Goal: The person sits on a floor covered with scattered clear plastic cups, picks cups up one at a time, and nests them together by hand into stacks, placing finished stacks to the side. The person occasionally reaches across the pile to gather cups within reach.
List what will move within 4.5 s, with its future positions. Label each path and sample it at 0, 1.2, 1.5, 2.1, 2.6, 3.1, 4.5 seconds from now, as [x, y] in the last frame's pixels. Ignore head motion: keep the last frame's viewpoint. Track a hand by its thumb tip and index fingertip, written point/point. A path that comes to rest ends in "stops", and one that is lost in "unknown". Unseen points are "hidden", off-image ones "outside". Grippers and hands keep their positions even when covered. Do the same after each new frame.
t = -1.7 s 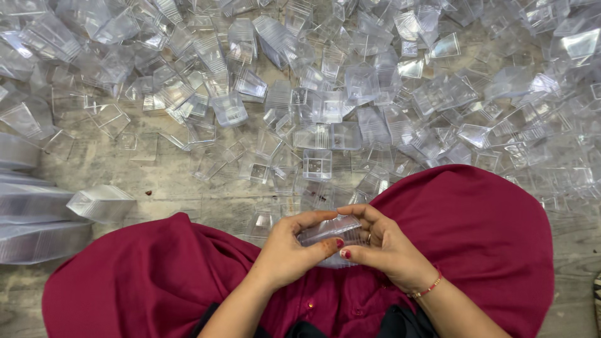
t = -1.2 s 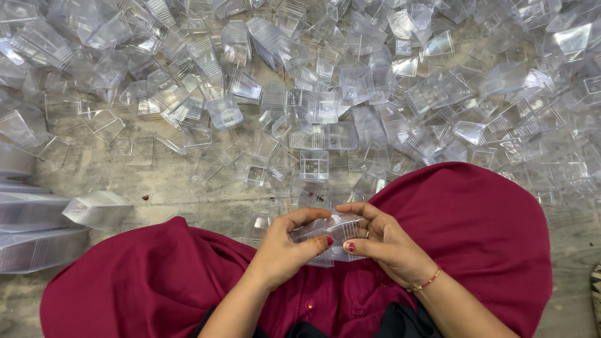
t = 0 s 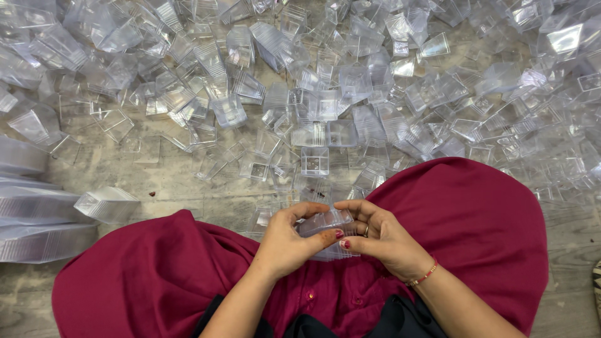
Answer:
small stack of clear plastic cups: [326, 228] [323, 229] [318, 230] [320, 238] [196, 223] [65, 207] [65, 207]
short stack of ribbed clear cups: [341, 133] [341, 133] [341, 133] [341, 133] [341, 133] [341, 133] [320, 210]
left hand: [336, 234]/[328, 212] [331, 240]/[326, 212] [333, 243]/[327, 212] [325, 217]/[334, 201] [108, 211]/[105, 194] [211, 188]/[189, 165] [336, 221]/[329, 185]
right hand: [346, 243]/[335, 207] [345, 244]/[337, 203] [342, 251]/[339, 197] [351, 228]/[350, 186] [357, 221]/[346, 197] [349, 219]/[343, 193] [355, 219]/[338, 217]

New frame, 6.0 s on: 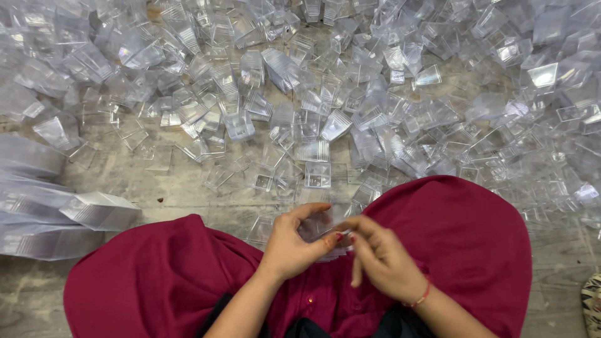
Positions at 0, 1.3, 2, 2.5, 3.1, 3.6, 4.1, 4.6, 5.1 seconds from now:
medium stack of clear plastic cups: [115, 212] [115, 212] [86, 227] [66, 215] hidden hidden hidden hidden hidden
short stack of ribbed clear cups: [321, 228] hidden [4, 266] hidden hidden hidden hidden hidden hidden
single clear plastic cup: hidden [359, 203] [364, 206] [365, 208] [346, 206] [340, 222] [323, 219] [319, 232] [317, 230]
square clear plastic cup: [317, 242] [317, 242] [317, 242] [317, 242] [317, 242] [291, 235] [265, 212] [310, 234] [311, 232]
bunch of tall cup stacks: [33, 202] [33, 202] outside outside [38, 191] stops
left hand: [334, 239]/[328, 207] [92, 216]/[79, 183] [80, 223]/[83, 199] [52, 212]/[48, 199] [149, 218]/[125, 180] [293, 213]/[285, 191] [266, 192]/[251, 178] [325, 239]/[321, 212] [331, 250]/[320, 200]
right hand: [355, 238]/[338, 229] [372, 211]/[367, 208] [377, 213]/[372, 208] [381, 215]/[375, 211] [368, 213]/[356, 202] [351, 226]/[344, 213] [330, 231]/[321, 202] [334, 255]/[325, 206] [348, 250]/[327, 242]

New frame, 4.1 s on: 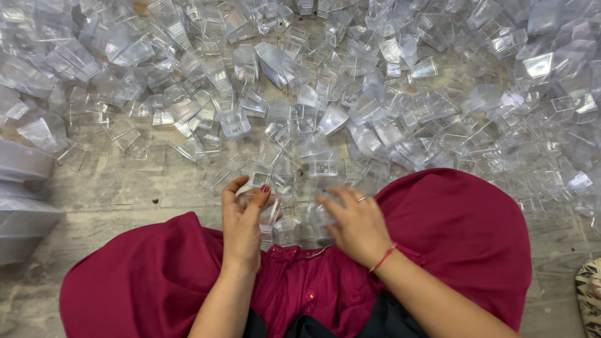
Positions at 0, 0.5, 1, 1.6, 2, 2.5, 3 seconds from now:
single clear plastic cup: [322, 216] [319, 230] [316, 228] [313, 230] [294, 228] [297, 222] [313, 228]
square clear plastic cup: [263, 211] [309, 232] [311, 230] [307, 230] [292, 229] [295, 222] [311, 230]
ribbed clear plastic cup: hidden [326, 187] [326, 187] [326, 187] [326, 187] [328, 193] [344, 198]
left hand: [264, 191]/[248, 176] [324, 237]/[319, 209] [331, 248]/[319, 198] [328, 243]/[314, 193] [305, 219]/[300, 201] [307, 210]/[295, 193] [328, 230]/[319, 195]
right hand: [329, 228]/[319, 199] [335, 253]/[324, 204] [348, 247]/[327, 239] [358, 222]/[345, 218] [372, 186]/[362, 178] [336, 184]/[344, 176] [371, 216]/[362, 205]

